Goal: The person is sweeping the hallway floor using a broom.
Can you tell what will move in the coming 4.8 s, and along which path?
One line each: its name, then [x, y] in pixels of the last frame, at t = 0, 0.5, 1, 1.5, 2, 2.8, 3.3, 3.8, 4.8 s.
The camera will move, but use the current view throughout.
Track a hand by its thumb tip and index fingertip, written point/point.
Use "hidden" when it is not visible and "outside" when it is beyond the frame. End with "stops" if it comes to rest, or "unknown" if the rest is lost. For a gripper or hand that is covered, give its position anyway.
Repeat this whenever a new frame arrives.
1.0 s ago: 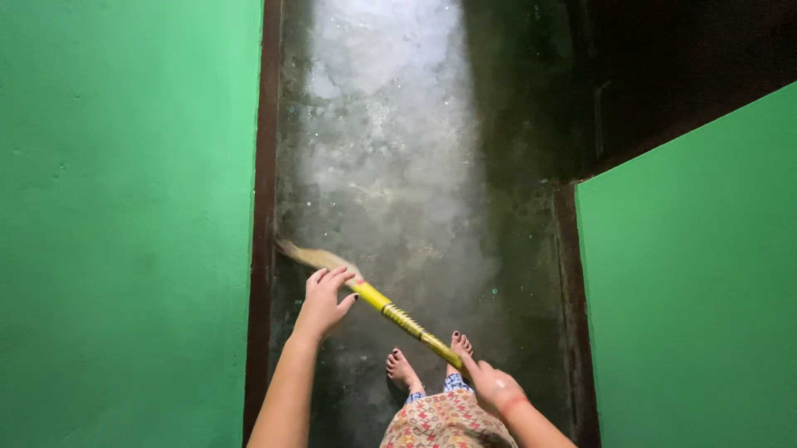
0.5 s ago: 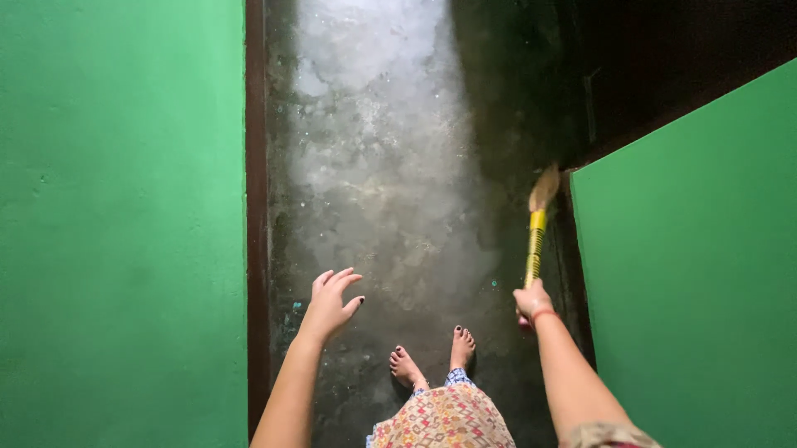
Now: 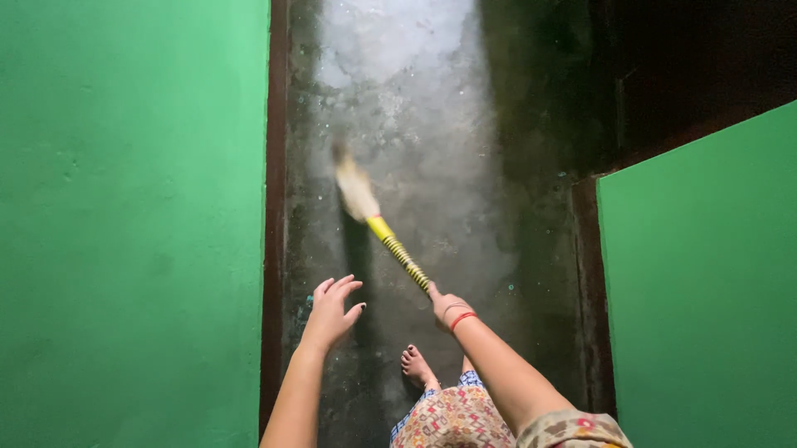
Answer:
grass broom with yellow striped handle: [384, 233] [415, 282] [548, 223] [402, 163] [392, 270] [450, 226] [533, 208] [409, 207] [552, 183]
left hand: [361, 310]/[359, 285] [350, 307]/[347, 280] [358, 305]/[355, 280] [379, 276]/[373, 253] [342, 307]/[334, 283] [325, 299]/[312, 267] [349, 251]/[342, 223] [375, 238]/[367, 209] [437, 222]/[435, 171]
right hand: [444, 316]/[433, 282] [559, 398]/[524, 356] [522, 291]/[533, 272] [457, 245]/[443, 234] [541, 359]/[501, 344] [575, 390]/[543, 352] [530, 280]/[539, 282] [471, 267]/[463, 251] [540, 255]/[541, 238]

